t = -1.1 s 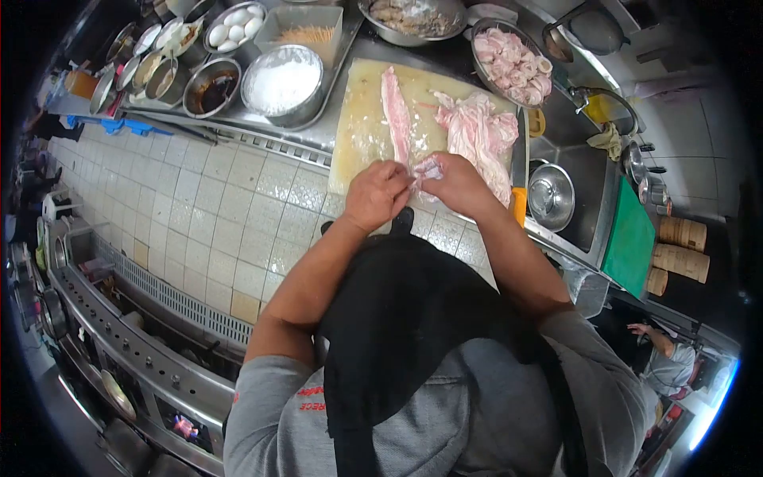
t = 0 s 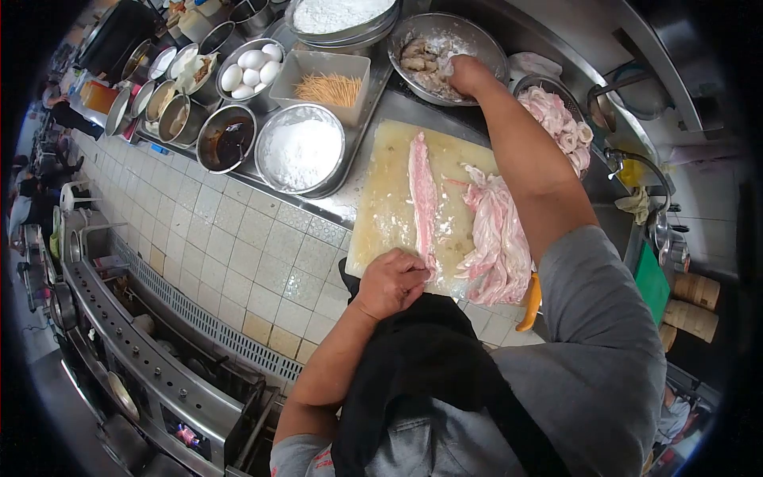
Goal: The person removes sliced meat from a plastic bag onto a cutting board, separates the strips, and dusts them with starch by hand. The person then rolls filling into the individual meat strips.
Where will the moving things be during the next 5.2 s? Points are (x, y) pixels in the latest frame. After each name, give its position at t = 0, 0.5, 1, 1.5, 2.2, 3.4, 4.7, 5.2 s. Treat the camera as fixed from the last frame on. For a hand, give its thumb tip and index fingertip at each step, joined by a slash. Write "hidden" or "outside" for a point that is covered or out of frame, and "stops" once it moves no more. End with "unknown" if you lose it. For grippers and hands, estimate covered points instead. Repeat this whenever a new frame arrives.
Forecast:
long pink meat strip: (422, 203) (423, 207) (425, 204) (426, 201) (427, 199) (423, 182) (417, 154) (419, 171)
piece of starch-dusted shrimp filling: (446, 66) (447, 211) (439, 246) (429, 255) (436, 239) hidden hidden hidden
left hand: (419, 283)/(428, 275) (420, 286)/(428, 282) (419, 260)/(425, 252) (413, 230)/(417, 217) (419, 242)/(423, 227) (420, 220)/(420, 201) (415, 209)/(409, 185) (415, 213)/(417, 192)
right hand: (454, 75)/(451, 67) (441, 225)/(440, 213) (435, 256)/(428, 240) (434, 265)/(434, 245) (438, 256)/(435, 230) (434, 210)/(435, 195) (275, 189)/(300, 164) (441, 195)/(438, 177)

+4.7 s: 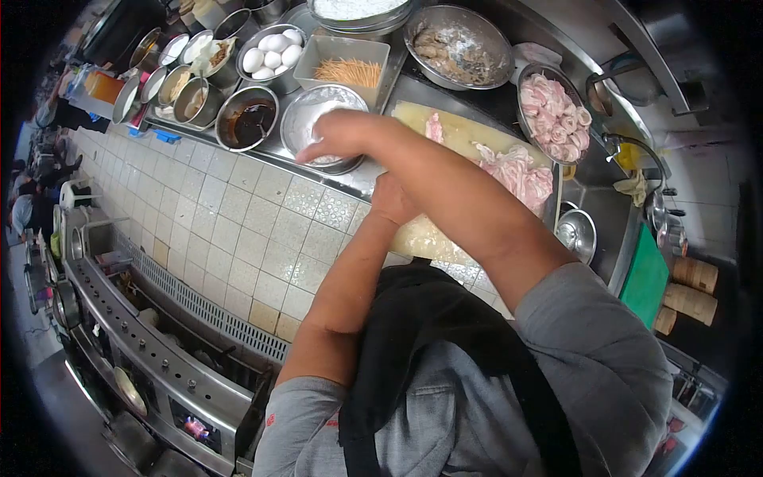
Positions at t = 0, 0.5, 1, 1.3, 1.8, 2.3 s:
long pink meat strip: (434, 131) (437, 147) (439, 148) (442, 149) (440, 135) (444, 125)
left hand: (433, 182)/(427, 160) (433, 186)/(435, 166) (437, 178)/(437, 153) (434, 160)/(432, 141) (431, 145)/(426, 128) (433, 142)/(443, 122)
right hand: (304, 161)/(324, 140) (458, 168)/(454, 152) (452, 168)/(450, 155) (450, 167)/(445, 143) (447, 147)/(441, 126) (449, 131)/(443, 115)

